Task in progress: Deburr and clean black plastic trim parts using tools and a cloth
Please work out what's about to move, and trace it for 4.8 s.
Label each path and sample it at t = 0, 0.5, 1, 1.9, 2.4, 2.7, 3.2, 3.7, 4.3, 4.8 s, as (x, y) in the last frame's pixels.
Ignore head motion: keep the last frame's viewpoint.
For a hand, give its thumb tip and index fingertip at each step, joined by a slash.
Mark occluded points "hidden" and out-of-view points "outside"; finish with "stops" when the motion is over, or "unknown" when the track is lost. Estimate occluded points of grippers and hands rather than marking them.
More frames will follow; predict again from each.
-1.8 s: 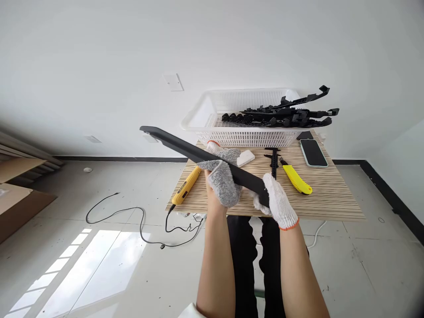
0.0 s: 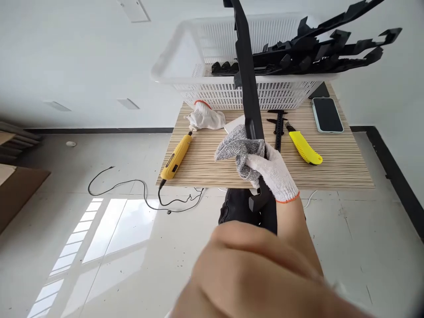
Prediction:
long black plastic trim part: (251, 106) (248, 108) (252, 106) (244, 109) (255, 93) (241, 89) (189, 119) (159, 135) (147, 127) (149, 102)
grey cleaning cloth: (240, 152) (238, 151) (244, 149) (236, 147) (154, 165) (176, 157) (210, 144) (182, 149) (183, 142) (183, 144)
right hand: (241, 155)/(240, 150) (241, 155)/(240, 153) (246, 155)/(241, 147) (245, 151)/(245, 153) (266, 140)/(251, 146) (256, 144)/(240, 142) (239, 169)/(230, 156) (239, 173)/(230, 161) (231, 163)/(238, 175) (241, 159)/(230, 158)

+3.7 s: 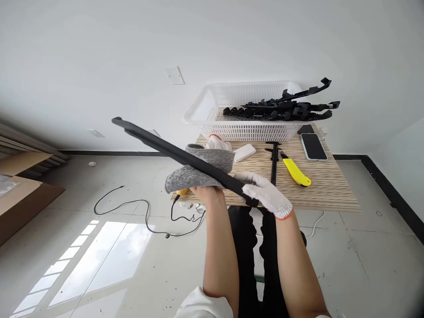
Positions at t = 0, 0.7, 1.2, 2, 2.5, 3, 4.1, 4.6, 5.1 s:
long black plastic trim part: (189, 160) (184, 155) (187, 139) (197, 155) (185, 160) (176, 150) (185, 157) (205, 109) (242, 134)
grey cleaning cloth: (201, 170) (203, 164) (202, 166) (205, 167) (207, 169) (212, 163) (206, 173) (195, 168) (242, 166)
left hand: (193, 167)/(190, 169) (203, 162)/(198, 161) (219, 161)/(215, 154) (219, 160)/(212, 151) (192, 153)/(207, 143) (202, 161)/(203, 160) (195, 159)/(210, 170) (195, 163)/(203, 160) (253, 184)/(248, 165)
right hand: (241, 189)/(235, 180) (236, 181)/(241, 190) (244, 178)/(236, 177) (240, 189)/(231, 182) (235, 194)/(226, 183) (223, 197)/(222, 182) (223, 193)/(227, 190) (249, 171)/(233, 181) (246, 166)/(233, 164)

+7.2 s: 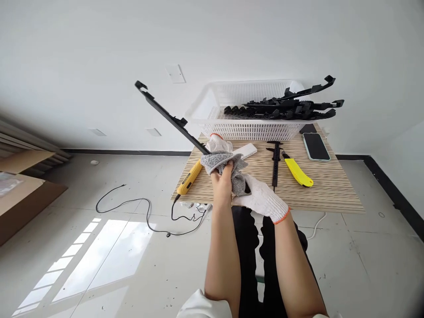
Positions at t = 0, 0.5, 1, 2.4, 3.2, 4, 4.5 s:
long black plastic trim part: (197, 144) (182, 111) (276, 65) (275, 148) (256, 150) (288, 175) (282, 206)
grey cleaning cloth: (225, 168) (235, 160) (249, 149) (258, 164) (253, 158) (284, 172) (273, 183)
right hand: (236, 197)/(233, 178) (241, 178)/(242, 177) (252, 146)/(257, 145) (262, 149)/(264, 148) (255, 148)/(251, 151) (289, 153)/(297, 137) (277, 164)/(281, 153)

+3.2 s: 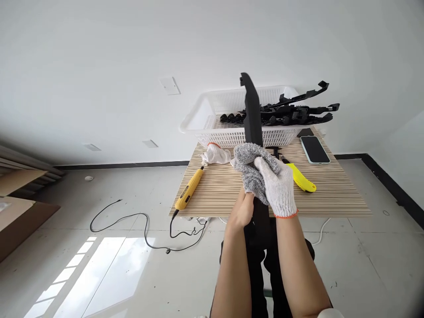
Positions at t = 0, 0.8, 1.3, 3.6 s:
long black plastic trim part: (256, 159) (291, 184) (288, 217) (289, 225)
grey cleaning cloth: (253, 168) (286, 181) (276, 192) (296, 172)
left hand: (254, 182)/(264, 180) (300, 218)/(299, 225) (290, 212)/(290, 200) (298, 244)/(276, 248)
right hand: (255, 158)/(251, 160) (291, 161)/(297, 144) (278, 173)/(282, 160) (296, 151)/(285, 153)

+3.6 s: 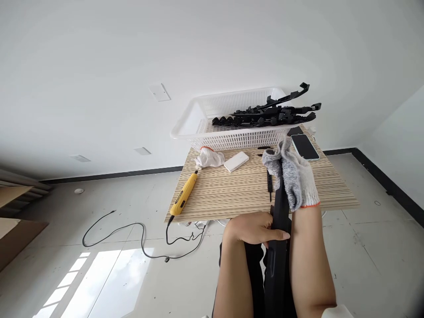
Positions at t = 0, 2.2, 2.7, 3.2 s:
long black plastic trim part: (280, 221) (303, 202) (343, 215) (274, 170)
grey cleaning cloth: (285, 170) hidden hidden (290, 142)
left hand: (290, 238)/(270, 245) (299, 251)/(287, 237) (307, 264)/(290, 245) (284, 208)/(277, 208)

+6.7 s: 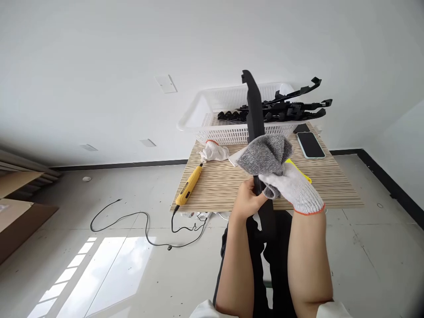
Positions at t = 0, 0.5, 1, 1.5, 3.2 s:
long black plastic trim part: (259, 155) (265, 168) (263, 169) (250, 166) (282, 193)
grey cleaning cloth: (264, 156) (266, 169) (268, 184) (271, 178) hidden
left hand: (275, 190)/(267, 192) (278, 190)/(271, 194) (282, 204)/(273, 182) (249, 177)/(255, 175) (286, 224)/(285, 219)

